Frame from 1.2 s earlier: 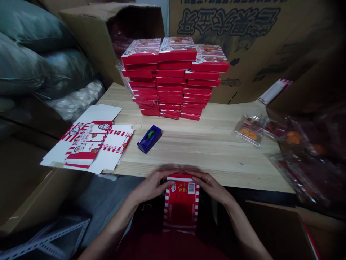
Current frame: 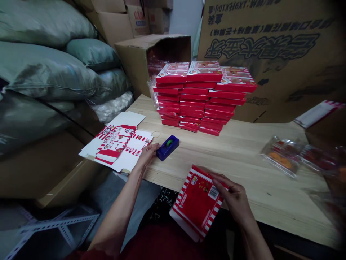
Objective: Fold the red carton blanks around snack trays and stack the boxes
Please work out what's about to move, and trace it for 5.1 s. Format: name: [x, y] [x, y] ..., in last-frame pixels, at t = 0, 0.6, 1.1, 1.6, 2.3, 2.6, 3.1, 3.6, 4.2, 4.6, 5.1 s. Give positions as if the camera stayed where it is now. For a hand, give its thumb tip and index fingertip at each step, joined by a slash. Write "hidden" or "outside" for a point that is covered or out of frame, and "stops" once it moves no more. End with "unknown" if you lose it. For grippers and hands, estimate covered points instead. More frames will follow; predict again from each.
red and white striped carton: [198, 201] [201, 171] [195, 162] [200, 177] [198, 172] [199, 172] [195, 178] [193, 172] [199, 177] [200, 177] [200, 180]
clear-wrapped snack tray: [282, 155] [282, 155] [282, 155] [282, 155] [287, 149] [292, 146] [222, 167] [138, 160] [156, 181] [158, 178] [158, 177]
left hand: [161, 146]/[160, 149] [177, 160]/[177, 159] [197, 161]/[184, 145] [191, 167]/[194, 170] [186, 164]/[188, 156] [186, 164]/[187, 157] [196, 164]/[191, 150] [135, 166]/[131, 160] [155, 184]/[157, 181] [160, 181]/[159, 180] [160, 178]/[160, 176]
right hand: [214, 180]/[209, 175] [212, 174]/[206, 169] [206, 174]/[198, 162] [224, 169]/[220, 162] [265, 152]/[272, 149] [288, 148]/[292, 146] [249, 168]/[242, 165] [194, 186]/[189, 156] [193, 193]/[185, 161] [193, 193]/[184, 162] [192, 197]/[183, 164]

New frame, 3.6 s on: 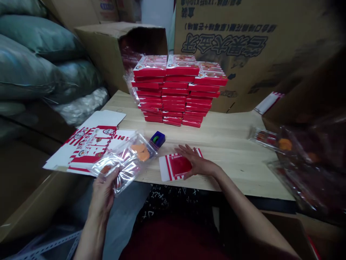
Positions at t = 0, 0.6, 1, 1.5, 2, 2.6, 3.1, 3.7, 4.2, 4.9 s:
red and white striped carton: [181, 165] [187, 168] [188, 168] [188, 170] [186, 168] [184, 155] [192, 162] [192, 160] [189, 196] [183, 204]
clear-wrapped snack tray: [124, 162] [147, 180] [149, 177] [149, 175] [157, 163] [174, 152] [192, 159] [192, 160] [190, 187] [185, 185]
left hand: [121, 169]/[116, 164] [145, 184]/[147, 180] [150, 179]/[149, 178] [150, 177]/[150, 174] [151, 161]/[152, 159] [177, 164]/[160, 139] [183, 162]/[184, 152] [181, 160]/[184, 149] [179, 182]/[182, 176] [175, 183]/[175, 181]
right hand: [183, 177]/[176, 150] [183, 184]/[173, 155] [183, 184]/[172, 157] [182, 187]/[171, 158] [178, 180]/[175, 152] [173, 165]/[204, 142] [207, 157]/[200, 156] [201, 160]/[202, 160] [201, 186]/[199, 182] [199, 181]/[194, 181]

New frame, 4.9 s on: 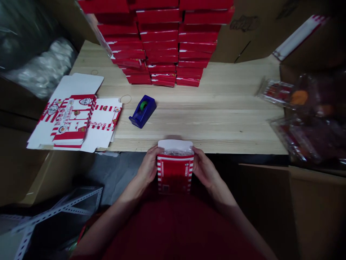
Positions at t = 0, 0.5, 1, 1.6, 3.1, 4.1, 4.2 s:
left hand: [167, 151]/[166, 149] [164, 153]/[167, 147] [166, 155]/[168, 152] [166, 148]/[172, 143] [171, 148]/[176, 146] [166, 155]/[173, 151] [167, 154]/[174, 151]
right hand: [193, 147]/[188, 147] [190, 154]/[193, 151] [192, 156]/[194, 155] [189, 152]/[184, 144] [180, 150]/[178, 147] [179, 156]/[175, 151] [178, 155]/[174, 149]

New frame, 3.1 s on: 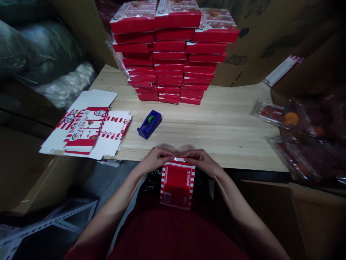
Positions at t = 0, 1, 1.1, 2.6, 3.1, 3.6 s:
red and white striped carton: [177, 184] [177, 184] [177, 183] [183, 142] [187, 138] [183, 147]
left hand: [174, 158]/[179, 157] [170, 165]/[176, 162] [171, 164]/[178, 161] [142, 134]/[143, 137] [184, 133]/[166, 120] [173, 147]/[171, 137]
right hand: [184, 160]/[181, 158] [182, 166]/[178, 161] [181, 166]/[178, 160] [192, 142]/[188, 138] [192, 141]/[190, 131] [189, 154]/[187, 141]

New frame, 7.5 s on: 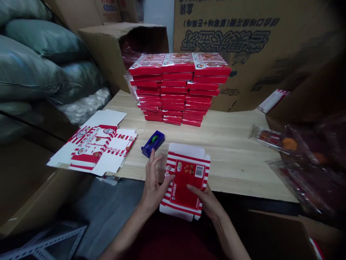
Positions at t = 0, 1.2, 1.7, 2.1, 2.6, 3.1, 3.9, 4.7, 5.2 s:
red and white striped carton: [185, 181] [182, 186] [176, 197] [175, 197] [173, 201] [174, 202] [174, 205] [176, 200] [176, 205]
left hand: [172, 175]/[166, 161] [173, 183]/[173, 174] [166, 169]/[166, 166] [163, 170]/[163, 167] [163, 172]/[164, 175] [165, 171]/[165, 177] [167, 174]/[172, 171] [174, 170]/[177, 171] [172, 176]/[179, 175]
right hand: [187, 185]/[186, 175] [190, 180]/[185, 174] [184, 190]/[179, 184] [190, 176]/[189, 166] [188, 172]/[190, 176] [187, 174]/[190, 177] [187, 176]/[183, 172] [183, 171]/[180, 171] [186, 177]/[181, 176]

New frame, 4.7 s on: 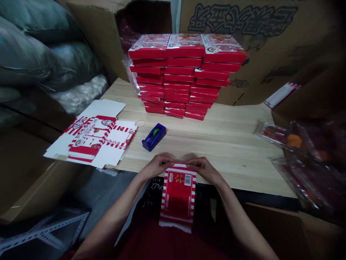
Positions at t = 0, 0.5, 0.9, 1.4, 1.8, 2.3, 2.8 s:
red and white striped carton: [178, 196] [179, 201] [178, 201] [180, 202] [179, 202] [180, 162] [180, 167]
left hand: [176, 165]/[179, 165] [174, 171]/[181, 170] [172, 176]/[177, 170] [151, 138]/[148, 142] [146, 138]/[145, 143] [150, 145]/[151, 146] [183, 156]/[165, 138]
right hand: [186, 167]/[183, 165] [189, 173]/[183, 171] [187, 177]/[184, 174] [190, 179]/[187, 174] [189, 178]/[186, 173] [200, 157]/[198, 152] [192, 167]/[188, 163]

